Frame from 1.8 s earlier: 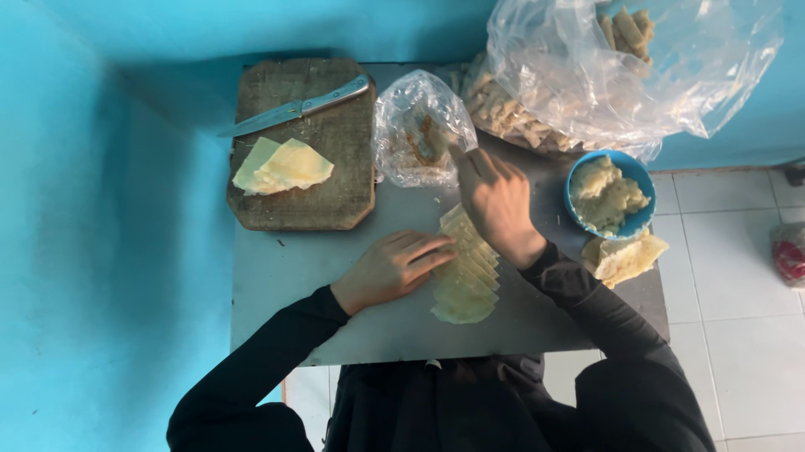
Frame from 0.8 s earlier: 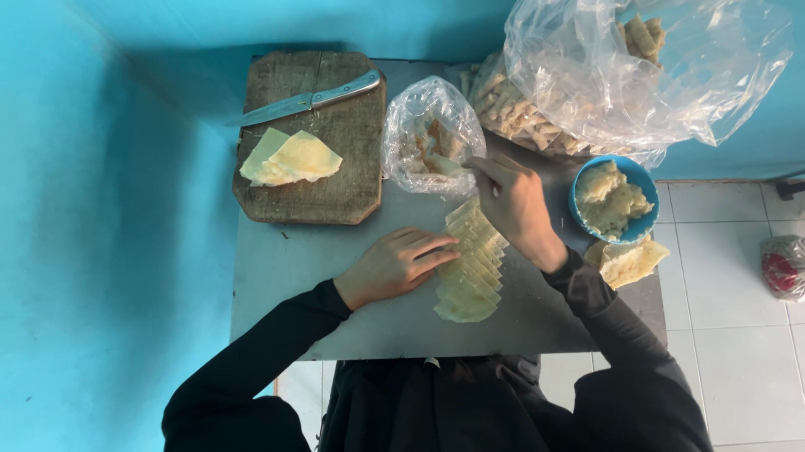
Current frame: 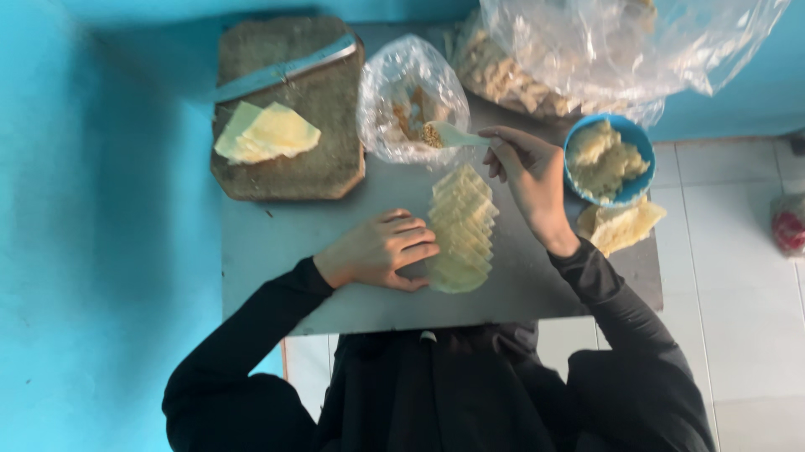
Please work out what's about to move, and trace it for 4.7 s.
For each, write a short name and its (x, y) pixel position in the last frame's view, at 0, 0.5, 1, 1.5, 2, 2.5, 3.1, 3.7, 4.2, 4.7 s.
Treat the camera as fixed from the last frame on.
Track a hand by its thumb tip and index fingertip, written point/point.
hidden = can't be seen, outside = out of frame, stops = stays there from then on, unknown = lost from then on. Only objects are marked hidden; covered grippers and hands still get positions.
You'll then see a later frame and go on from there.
pale plastic spoon: (455, 137) (478, 261) (467, 262) (462, 262) (461, 266) (464, 261) (454, 269) (459, 259) (470, 227) (427, 141)
left hand: (423, 279)/(433, 249) (426, 284)/(433, 273) (418, 270)/(426, 262) (424, 272)/(425, 264) (426, 276)/(427, 267) (427, 275)/(426, 267) (411, 274)/(422, 267) (416, 274)/(425, 266) (421, 275)/(429, 266) (423, 279)/(434, 267)
right hand: (496, 142)/(483, 134) (519, 260)/(505, 252) (511, 270)/(495, 257) (508, 282)/(494, 270) (507, 285)/(492, 276) (509, 279)/(496, 272) (498, 294)/(482, 280) (505, 277)/(494, 268) (519, 232)/(505, 221) (460, 166)/(470, 125)

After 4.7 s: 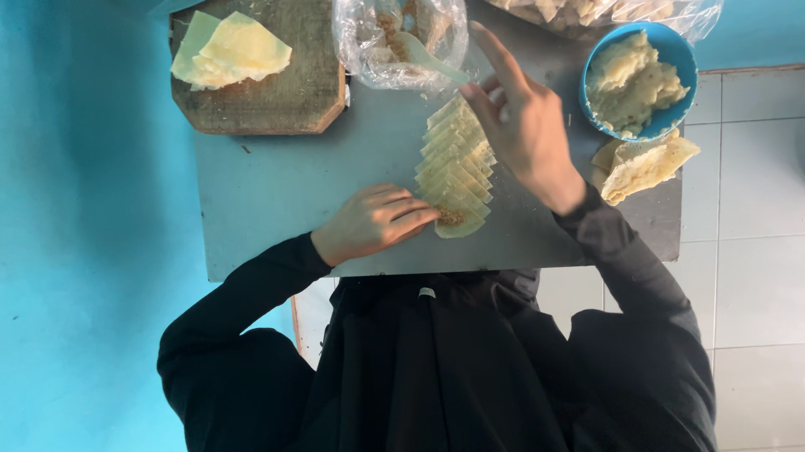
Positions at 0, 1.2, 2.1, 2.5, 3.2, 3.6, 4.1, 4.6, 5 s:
left hand: (424, 223)/(435, 211) (432, 245)/(439, 226) (431, 251)/(436, 234) (431, 249)/(442, 227) (432, 246)/(440, 225) (438, 243)/(442, 221) (434, 229)/(437, 217) (433, 222)/(435, 205) (425, 229)/(430, 217)
right hand: (467, 95)/(480, 44) (481, 235)/(484, 212) (463, 242)/(466, 224) (462, 242)/(464, 225) (478, 254)/(462, 241) (482, 250)/(464, 230) (461, 237)/(456, 221) (458, 233)/(462, 219) (465, 236)/(453, 215)

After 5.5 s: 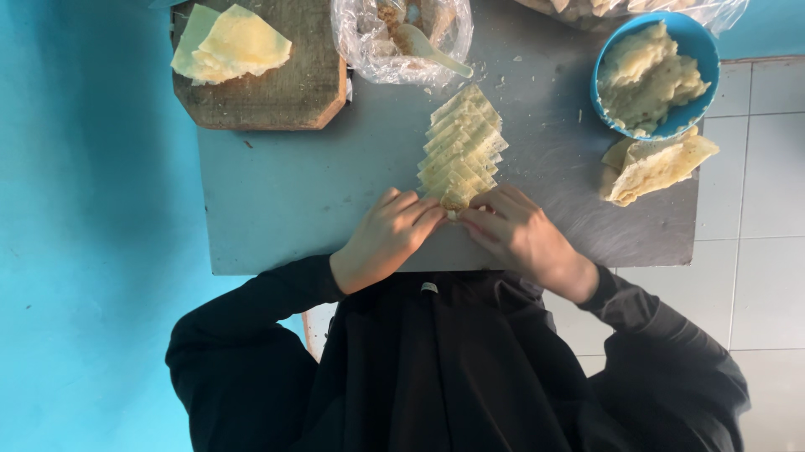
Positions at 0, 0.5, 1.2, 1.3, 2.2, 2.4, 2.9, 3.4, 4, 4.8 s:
thin yellow pastry wrapper: (453, 212) (458, 208) (457, 210) (459, 210) (453, 210) (454, 208) (452, 203) (450, 205) (449, 191) (458, 171)
left hand: (436, 224)/(440, 211) (445, 211)/(436, 204) (444, 217)/(438, 206) (445, 213)/(437, 206) (440, 218)/(443, 201) (443, 217)/(443, 201) (448, 208)/(440, 198) (443, 215)/(441, 202) (443, 209)/(443, 177) (440, 208)/(444, 164)
right hand: (467, 230)/(461, 211) (471, 210)/(474, 199) (474, 218)/(476, 207) (475, 214)/(480, 206) (467, 224)/(463, 204) (463, 214)/(461, 199) (464, 210)/(464, 196) (470, 218)/(458, 200) (467, 199)/(467, 184) (474, 180)/(474, 164)

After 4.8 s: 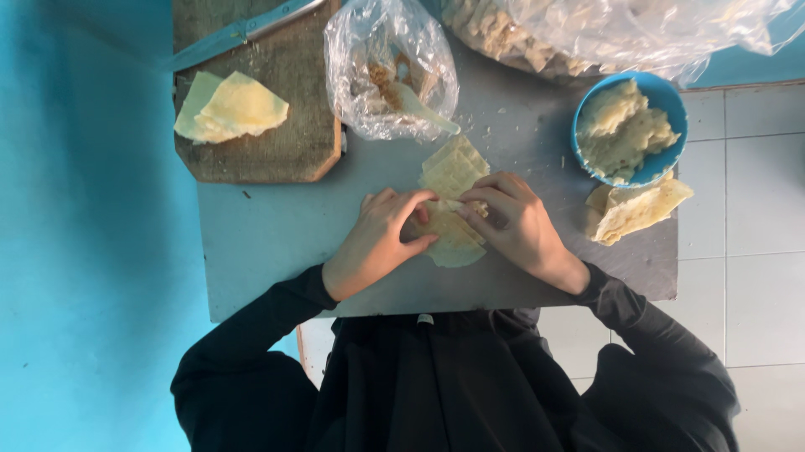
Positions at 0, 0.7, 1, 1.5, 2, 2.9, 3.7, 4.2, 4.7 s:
pale plastic spoon: (421, 109) (421, 109) (421, 109) (421, 109) (421, 109) (428, 81) (427, 74) (449, 99) (476, 222)
thin yellow pastry wrapper: (449, 206) (515, 180) (515, 169) outside hidden hidden hidden hidden hidden
left hand: (433, 241)/(435, 200) (426, 226)/(432, 210) (439, 224)/(443, 210) (437, 202)/(444, 189) (437, 203)/(446, 191) (424, 242)/(429, 231) (419, 238)/(436, 233) (418, 239)/(427, 236) (427, 230)/(427, 227)
right hand: (464, 213)/(464, 198) (535, 193)/(529, 173) (534, 185)/(530, 162) outside outside (448, 94)/(446, 76) (446, 85)/(442, 71) (489, 109)/(481, 97) (515, 228)/(505, 215)

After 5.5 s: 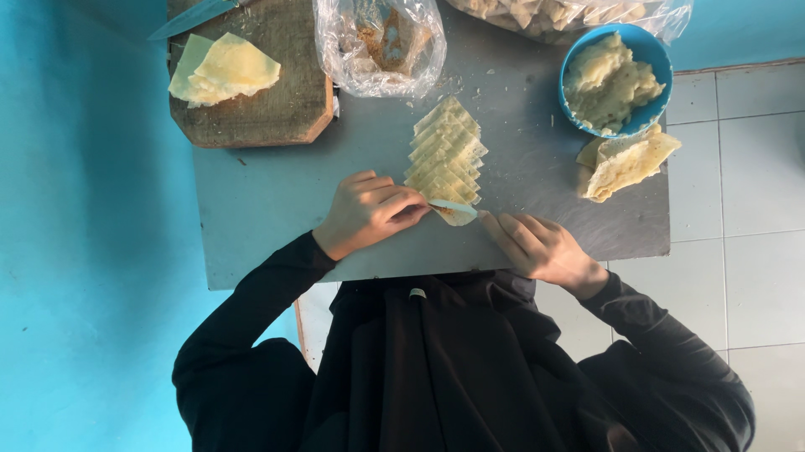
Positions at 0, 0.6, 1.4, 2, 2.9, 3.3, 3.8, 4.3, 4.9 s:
pale plastic spoon: (455, 207) (456, 198) (469, 161) (407, 73) stops
left hand: (425, 207)/(415, 206) (423, 210)/(417, 206) (423, 216)/(425, 208) (422, 221)/(431, 213) (420, 229)/(435, 215) (421, 232)/(436, 218) (422, 234)/(436, 220) (416, 233)/(435, 219) (430, 243)/(432, 219)
right hand: (509, 233)/(485, 211) (505, 235)/(496, 201) (515, 170)/(507, 158) (455, 123)/(456, 79) (497, 233)/(475, 213) (475, 235)/(452, 212) (470, 247)/(450, 220) (476, 250)/(452, 233) (467, 242)/(456, 226)

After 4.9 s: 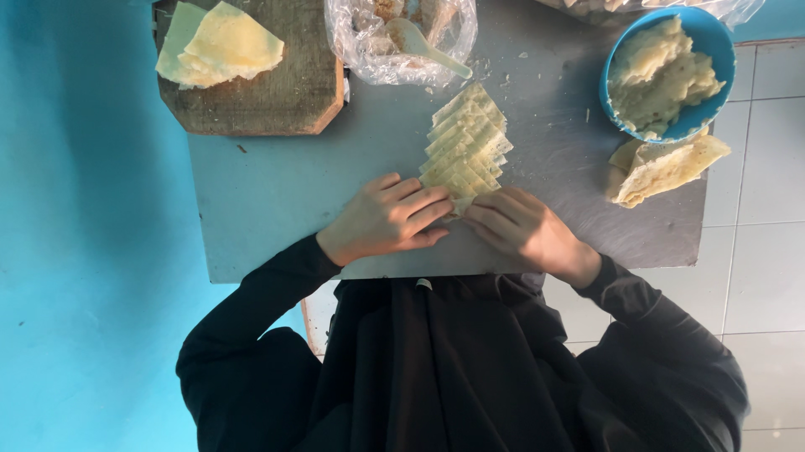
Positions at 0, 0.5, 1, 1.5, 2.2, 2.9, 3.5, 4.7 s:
left hand: (440, 229)/(443, 205) (439, 214)/(443, 201) (433, 212)/(435, 203) (444, 207)/(435, 201) (440, 210)/(441, 196) (446, 213)/(439, 200) (442, 209)/(437, 198) (442, 205)/(440, 190)
right hand: (479, 230)/(469, 213) (475, 225)/(466, 205) (473, 227)/(464, 202) (471, 208)/(474, 198) (472, 209)/(461, 199) (470, 205)/(464, 193) (474, 226)/(461, 200) (473, 203)/(463, 191)

